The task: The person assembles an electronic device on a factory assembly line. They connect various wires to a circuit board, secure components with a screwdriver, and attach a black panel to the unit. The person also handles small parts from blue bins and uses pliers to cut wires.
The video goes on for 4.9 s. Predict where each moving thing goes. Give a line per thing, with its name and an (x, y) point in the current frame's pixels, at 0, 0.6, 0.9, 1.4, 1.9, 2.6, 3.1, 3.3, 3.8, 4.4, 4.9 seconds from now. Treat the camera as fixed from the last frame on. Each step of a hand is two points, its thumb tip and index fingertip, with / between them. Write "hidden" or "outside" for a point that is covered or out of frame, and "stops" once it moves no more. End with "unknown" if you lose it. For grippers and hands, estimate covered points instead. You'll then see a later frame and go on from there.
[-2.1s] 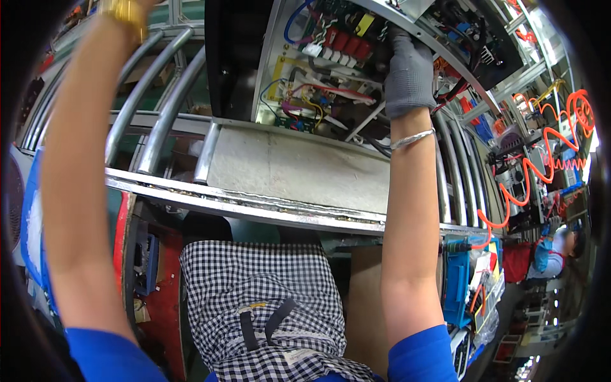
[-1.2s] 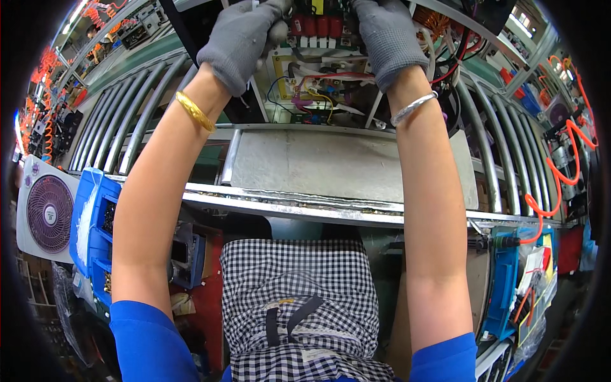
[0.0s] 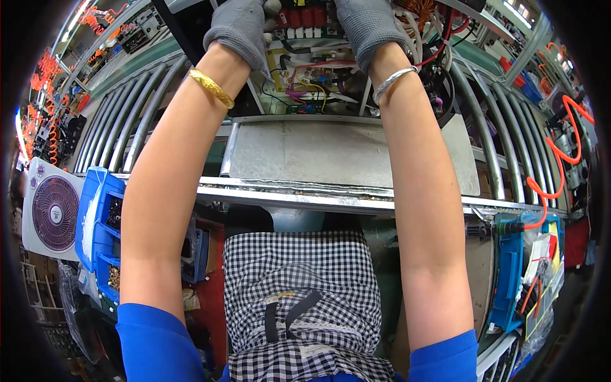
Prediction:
open metal electronic unit: (320, 43) (320, 43) (320, 43) (320, 43) (320, 43) (325, 15) (336, 24) (336, 27) (334, 22) (335, 29) (335, 29)
white zip tie: hidden hidden (228, 10) hidden hidden (203, 69) (210, 69) (221, 81) (260, 122) (322, 190) (323, 190)
left hand: outside outside outside/(257, 7) outside/(255, 14) (255, 27)/(250, 28) (210, 64)/(199, 53) (214, 65)/(209, 48) (204, 62)/(201, 51) (200, 68)/(198, 56) (330, 210)/(332, 143) (326, 216)/(330, 150)
right hand: outside outside outside outside (387, 60)/(389, 42) (451, 103)/(452, 97) (451, 126)/(459, 121) (438, 151)/(451, 142) (429, 147)/(443, 140) (318, 196)/(324, 181) (323, 191)/(326, 190)

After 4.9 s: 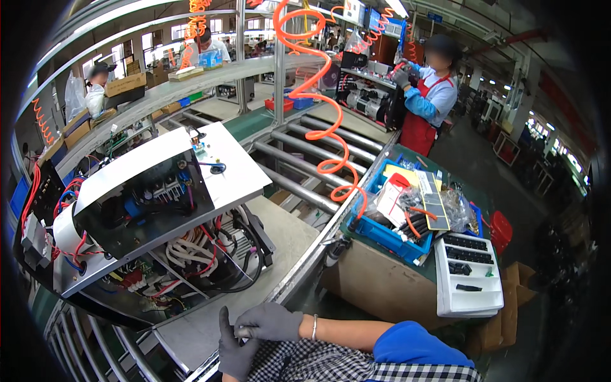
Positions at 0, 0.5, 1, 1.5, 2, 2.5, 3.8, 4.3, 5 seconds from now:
white zip tie: hidden (225, 307) (233, 297) (206, 287) (176, 283) (163, 278) (174, 267) (183, 278) (180, 279)
white zip tie: (241, 331) (244, 266) (247, 255) hidden hidden hidden hidden hidden hidden
left hand: (257, 340)/(220, 309) (177, 305)/(159, 291) (190, 296)/(167, 281) (180, 290)/(156, 275) (171, 282)/(170, 275) (170, 269)/(178, 269) (167, 274)/(168, 272) (169, 275)/(179, 269) (172, 276)/(176, 277)
right hand: (241, 334)/(242, 330) (252, 292)/(242, 290) (268, 283)/(259, 279) (244, 285)/(237, 281) (213, 293)/(197, 284) (193, 287)/(174, 278) (190, 278)/(181, 268) (191, 287)/(186, 276) (184, 285)/(184, 277)

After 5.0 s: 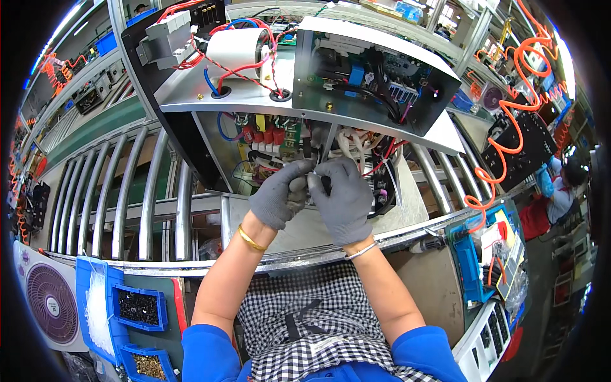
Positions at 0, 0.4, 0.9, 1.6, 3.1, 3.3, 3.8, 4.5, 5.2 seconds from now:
black cable with white connectors: hidden hidden hidden hidden hidden hidden hidden (518, 212) (402, 183)
left hand: (302, 162)/(307, 166) (302, 164)/(304, 171) (311, 169)/(308, 183) (299, 161)/(301, 165) (264, 175)/(281, 158) (286, 176)/(283, 188) (320, 178)/(321, 188) (397, 226)/(399, 216) (302, 204)/(320, 208)
right hand: (315, 178)/(322, 172) (315, 179)/(322, 172) (320, 181)/(319, 173) (326, 165)/(325, 164) (472, 264)/(468, 262) (490, 303)/(493, 298) (488, 305)/(490, 299) (566, 233)/(564, 218) (423, 187)/(410, 195)

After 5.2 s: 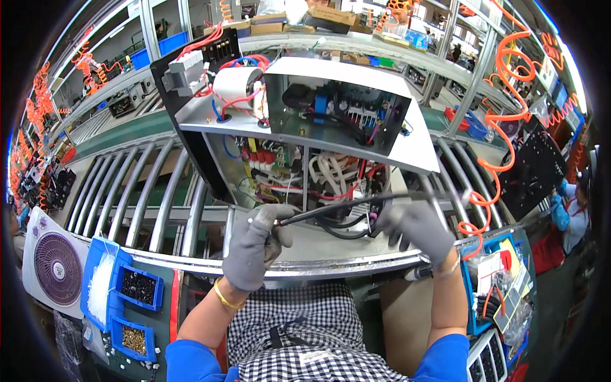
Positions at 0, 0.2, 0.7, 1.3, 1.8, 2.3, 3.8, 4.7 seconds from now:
white zip tie: hidden hidden (351, 171) (379, 146) (379, 142) (380, 136) hidden hidden
black cable with white connectors: (368, 200) (379, 243) (459, 175) (440, 125) (438, 121) (422, 131) (373, 98) (380, 99)
left hand: (272, 211)/(293, 217) (333, 241)/(343, 236) (380, 167)/(366, 133) (396, 135)/(365, 144) (390, 129)/(368, 139) (389, 121)/(369, 132) (333, 110)/(336, 86) (348, 104)/(345, 89)
right hand: (393, 206)/(385, 215) (381, 233)/(386, 194) (434, 145)/(425, 140) (419, 114)/(423, 110) (414, 109)/(413, 108) (403, 128)/(397, 109) (378, 107)/(377, 102) (392, 106)/(394, 101)

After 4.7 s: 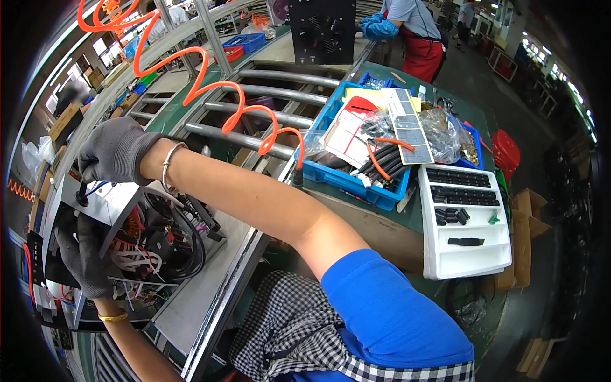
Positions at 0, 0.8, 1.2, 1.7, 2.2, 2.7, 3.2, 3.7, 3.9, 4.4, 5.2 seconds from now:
white zip tie: hidden hidden (69, 243) (69, 268) (66, 275) hidden hidden hidden hidden hidden (39, 233)
black cable with white connectors: (83, 189) (83, 199) (84, 194) (97, 144) (90, 155) (104, 159) hidden hidden hidden (80, 195) (95, 171)
left hand: (79, 220)/(73, 208) (71, 217)/(71, 215) (69, 220)/(70, 214) (73, 246)/(77, 231) (71, 255)/(72, 237) (82, 253)/(86, 242) (82, 232)/(82, 231) (76, 228)/(72, 224) (78, 222)/(65, 218) (73, 251)/(64, 239) (37, 229)/(30, 218)
right hand: (91, 180)/(94, 169) (87, 198)/(90, 186) (90, 201)/(91, 184) (101, 150)/(99, 141) (97, 161)/(93, 153) (105, 155)/(90, 146) (92, 217)/(75, 215) (89, 199)/(79, 192) (92, 196)/(83, 185) (86, 248)/(74, 237) (73, 220)/(88, 212)

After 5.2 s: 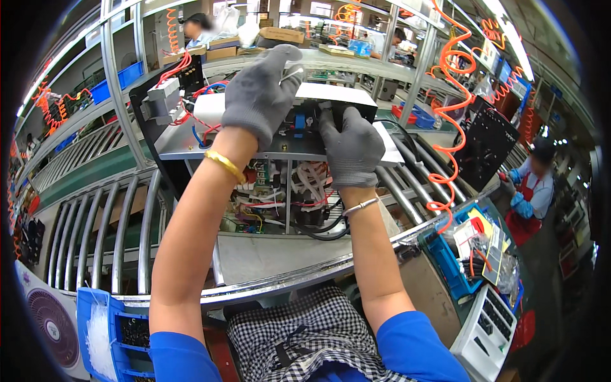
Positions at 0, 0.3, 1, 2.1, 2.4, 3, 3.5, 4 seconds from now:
white zip tie: (289, 74) (308, 83) hidden hidden hidden hidden hidden hidden
black cable with white connectors: (390, 122) (388, 129) (391, 131) (405, 160) (405, 160) (405, 160) (405, 160) (398, 104)
left hand: (301, 72)/(293, 56) (313, 89)/(310, 77) (301, 101)/(310, 83) (309, 99)/(302, 87) (305, 98)/(306, 80) (313, 95)/(310, 77) (307, 95)/(306, 79) (281, 92)/(289, 73)
right hand: (325, 114)/(341, 126) (324, 111)/(342, 119) (324, 109)/(340, 117) (339, 105)/(352, 77) (325, 105)/(324, 89) (336, 101)/(333, 88) (378, 117)/(383, 94) (374, 91)/(374, 90)

